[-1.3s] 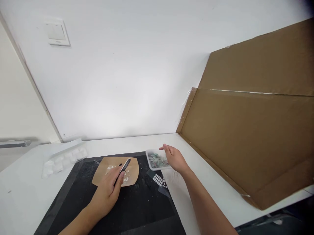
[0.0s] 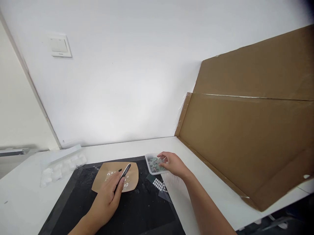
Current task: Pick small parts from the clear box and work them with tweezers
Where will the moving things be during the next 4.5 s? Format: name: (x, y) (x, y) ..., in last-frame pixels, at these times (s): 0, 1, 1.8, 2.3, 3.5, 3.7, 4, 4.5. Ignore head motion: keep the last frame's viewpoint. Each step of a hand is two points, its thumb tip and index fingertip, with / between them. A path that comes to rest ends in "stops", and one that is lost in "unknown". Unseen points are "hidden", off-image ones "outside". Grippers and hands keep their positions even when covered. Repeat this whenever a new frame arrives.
tiny translucent piece: hidden hidden (160, 152) (158, 153) (131, 176) (131, 176) (130, 177) (129, 179)
left hand: (125, 180)/(129, 174) (125, 179)/(128, 175) (125, 178)/(129, 174) (125, 178)/(129, 177) (127, 181)/(134, 175) (128, 181)/(135, 176) (128, 181)/(132, 185) (128, 182)/(126, 193)
right hand: (161, 164)/(158, 157) (160, 160)/(158, 155) (160, 157)/(160, 153) (161, 155)/(157, 153) (134, 175)/(132, 175) (133, 176)/(132, 177) (132, 179)/(132, 181) (131, 178)/(133, 181)

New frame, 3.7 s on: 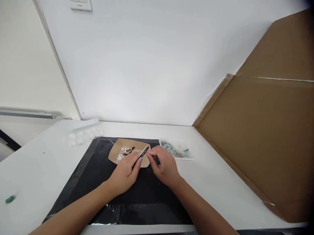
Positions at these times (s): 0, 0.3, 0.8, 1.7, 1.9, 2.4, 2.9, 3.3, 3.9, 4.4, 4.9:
left hand: (143, 158)/(149, 155) (143, 158)/(146, 162) (143, 159)/(140, 168) stops

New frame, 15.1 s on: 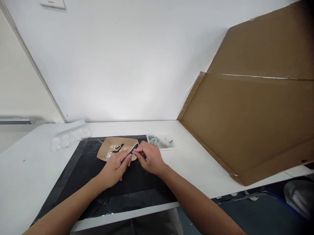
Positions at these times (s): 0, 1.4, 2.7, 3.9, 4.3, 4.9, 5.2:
tiny translucent piece: hidden hidden hidden (157, 133) (146, 137) (135, 146) (134, 147)
left hand: (132, 155)/(128, 165) (133, 157)/(128, 166) (132, 156)/(127, 165) (132, 156)/(127, 165) (130, 153)/(127, 162) (130, 152)/(128, 161) (131, 152)/(132, 159)
right hand: (135, 152)/(136, 152) (160, 136)/(158, 133) (162, 137)/(158, 131) (159, 133)/(158, 133) (149, 138)/(146, 138) (137, 147)/(134, 146) (136, 149)/(133, 147)

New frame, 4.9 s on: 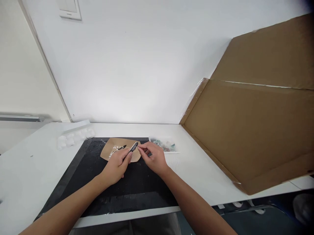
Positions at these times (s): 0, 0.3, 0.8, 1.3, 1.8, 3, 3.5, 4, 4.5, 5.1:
tiny translucent piece: (138, 147) (137, 148) (138, 146) (137, 149) (134, 154) (137, 147) (137, 148) (134, 151) (137, 147) (137, 149)
left hand: (133, 153)/(131, 162) (134, 153)/(135, 160) (134, 153)/(137, 157) (134, 154)/(135, 160) (133, 153)/(131, 164) stops
right hand: (140, 149)/(137, 147) (139, 150)/(136, 148) (140, 149)/(137, 148) (138, 150)/(137, 150) (138, 149)/(140, 154) (138, 148)/(139, 153) (138, 148)/(140, 153) (138, 149)/(139, 154) (139, 147)/(140, 152) (140, 148)/(140, 152)

